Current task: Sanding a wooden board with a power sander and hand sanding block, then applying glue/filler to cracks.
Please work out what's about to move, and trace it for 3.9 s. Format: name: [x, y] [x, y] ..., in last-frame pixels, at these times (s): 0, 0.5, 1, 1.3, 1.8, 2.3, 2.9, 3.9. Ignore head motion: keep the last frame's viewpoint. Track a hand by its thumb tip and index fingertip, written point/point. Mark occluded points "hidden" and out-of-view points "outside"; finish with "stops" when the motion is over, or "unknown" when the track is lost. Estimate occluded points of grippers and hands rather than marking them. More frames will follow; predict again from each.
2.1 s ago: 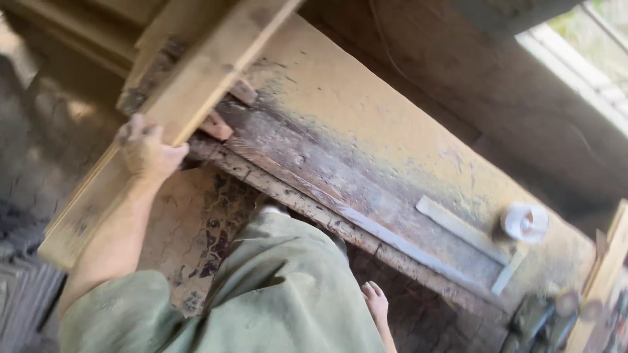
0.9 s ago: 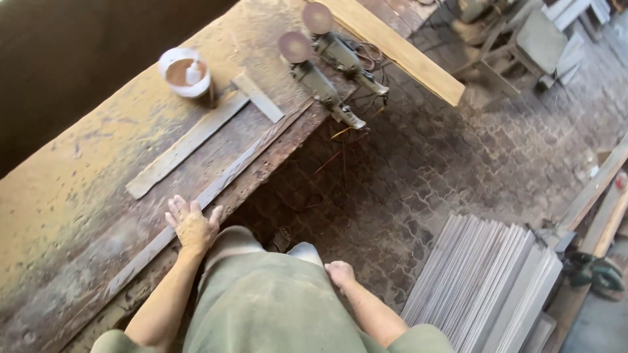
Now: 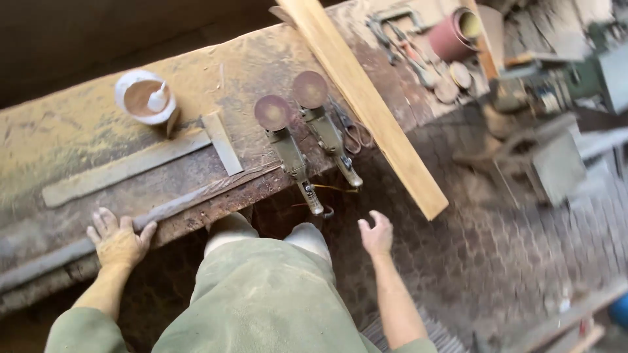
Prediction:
long light wooden plank: [355, 90] [348, 57] [340, 57] [288, 29] [132, 167] [104, 296] [69, 312] [83, 284]
left hand: [153, 224]/[123, 223] [234, 284]/[215, 293] [243, 261]/[230, 270] [222, 280]/[216, 286] [224, 308]/[225, 308] outside outside [69, 327]/[55, 302]
right hand: [362, 221]/[371, 212] [381, 167]/[405, 138] [387, 153]/[408, 119] [365, 154]/[387, 125] [292, 216]/[288, 180] [219, 285]/[202, 258] [176, 263]/[144, 248] [195, 258]/[191, 236]

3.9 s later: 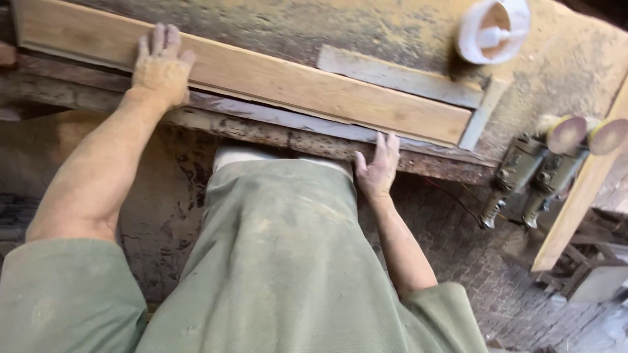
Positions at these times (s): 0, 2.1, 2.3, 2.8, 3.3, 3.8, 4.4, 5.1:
long light wooden plank: [245, 76] [146, 69] [217, 76] [249, 92] [296, 99] [328, 110] [339, 121] [352, 114]
small white glue bottle: [493, 37] [493, 37] [493, 37] [493, 37] [493, 37] [493, 37] [493, 37] [520, 77]
left hand: [181, 97]/[183, 56] [17, 24]/[5, 5] [92, 45]/[80, 44] [121, 60]/[97, 55] [328, 111]/[301, 89] [373, 115]/[342, 87] [366, 110]/[339, 99] [363, 238]/[344, 237]
right hand: [358, 155]/[380, 134] [248, 184]/[261, 175] [251, 198]/[263, 189] [305, 233]/[312, 226] [380, 254]/[385, 247] [404, 249]/[406, 243] [532, 238]/[537, 237] [533, 37]/[540, 22]

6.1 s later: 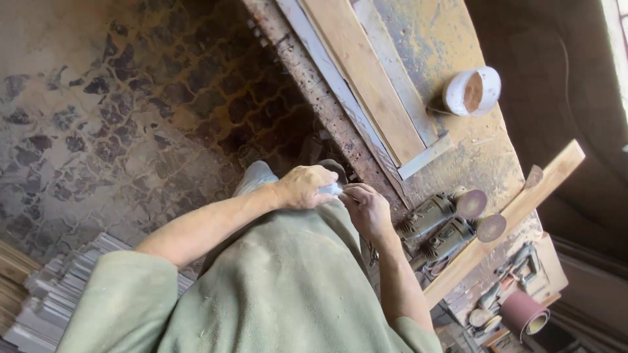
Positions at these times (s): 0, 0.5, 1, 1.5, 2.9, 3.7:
small white glue bottle: [330, 189] [285, 163] [302, 113] [290, 71] [288, 79] [284, 95]
left hand: [333, 198]/[334, 183] [297, 164]/[290, 155] [309, 108]/[305, 93] [295, 62]/[290, 65] [289, 67]/[286, 77] [285, 83]/[281, 82]
right hand: [340, 197]/[341, 194] [401, 116]/[407, 103] [428, 75]/[425, 74] [441, 73]/[435, 76] [444, 68]/[440, 76] [330, 82]/[332, 79]

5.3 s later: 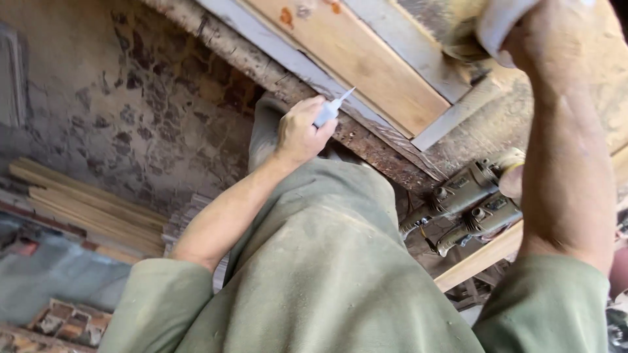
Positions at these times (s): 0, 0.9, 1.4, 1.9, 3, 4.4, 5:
small white glue bottle: [327, 112] [335, 105] [311, 114] [322, 118] [299, 85] [422, 202] [435, 193]
left hand: [330, 119]/[327, 112] [346, 110]/[336, 109] [320, 120]/[313, 118] [328, 123]/[324, 122] [302, 85]/[304, 95] [409, 207]/[429, 194] [435, 198]/[441, 189]
right hand: outside/[569, 15] [407, 136]/[411, 133] [415, 126]/[419, 126] [418, 125]/[421, 126] [419, 128]/[422, 129] [422, 216]/[438, 202] [497, 262]/[509, 263]

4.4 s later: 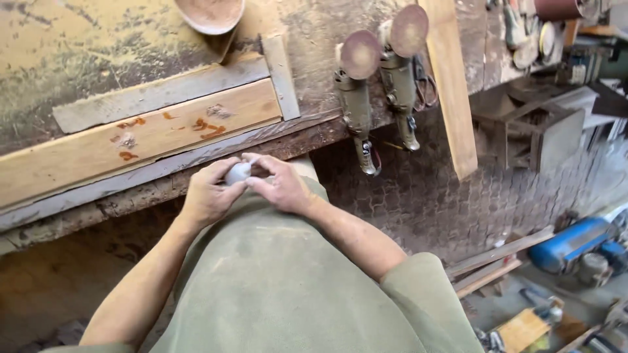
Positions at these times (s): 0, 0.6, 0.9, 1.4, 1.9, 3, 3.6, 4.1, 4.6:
small white glue bottle: [237, 174] [272, 146] [310, 171] [298, 187] [248, 234] [148, 246] [97, 265] [24, 264] [52, 225]
round sandpaper pad: [525, 54] [525, 54] [525, 54] [426, 68] [258, 93] [156, 142] [97, 191] [129, 166] [218, 132]
left hand: [247, 184]/[241, 161] [285, 146]/[277, 136] [321, 172]/[311, 164] [308, 187]/[295, 178] [262, 227]/[247, 223] [158, 243]/[145, 236] [109, 254]/[102, 252] [34, 257]/[40, 259] [52, 225]/[59, 227]
right hand: [245, 182]/[244, 159] [454, 96]/[464, 82] [474, 70]/[488, 60] [491, 16]/[510, 5] [255, 116]/[238, 106] [149, 146]/[123, 140] [96, 187]/[48, 193] [108, 169]/[83, 159] [180, 142]/[152, 140]

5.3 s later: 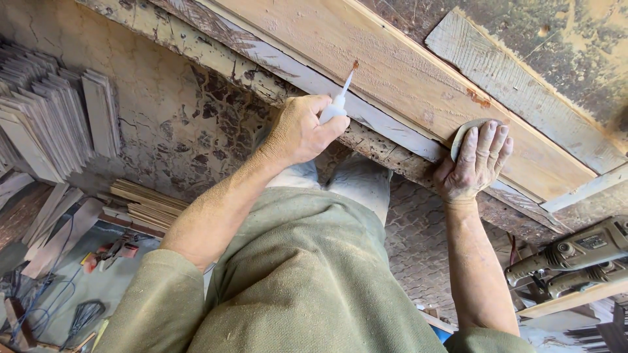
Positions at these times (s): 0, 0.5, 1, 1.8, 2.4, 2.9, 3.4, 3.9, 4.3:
small white glue bottle: [334, 110] [341, 101] [251, 124] [325, 117] [334, 126] [319, 116] [391, 158] [413, 158] [407, 158]
round sandpaper pad: [474, 143] [474, 141] [266, 50] [405, 122] [495, 151] [461, 134] [539, 166] [561, 173] [559, 174]
left hand: [342, 122]/[322, 128] [353, 109]/[340, 110] [261, 134]/[258, 127] [335, 130]/[323, 127] [339, 134]/[330, 132] [335, 125]/[315, 132] [394, 166]/[388, 165] [419, 170]/[405, 166] [416, 169]/[400, 165]
right hand: [456, 145]/[471, 126] [452, 148]/[470, 125] [285, 72]/[263, 32] [413, 132]/[416, 115] [479, 155]/[498, 134] [458, 132]/[461, 114] [519, 162]/[539, 154] [525, 182]/[572, 164] [525, 181]/[569, 164]

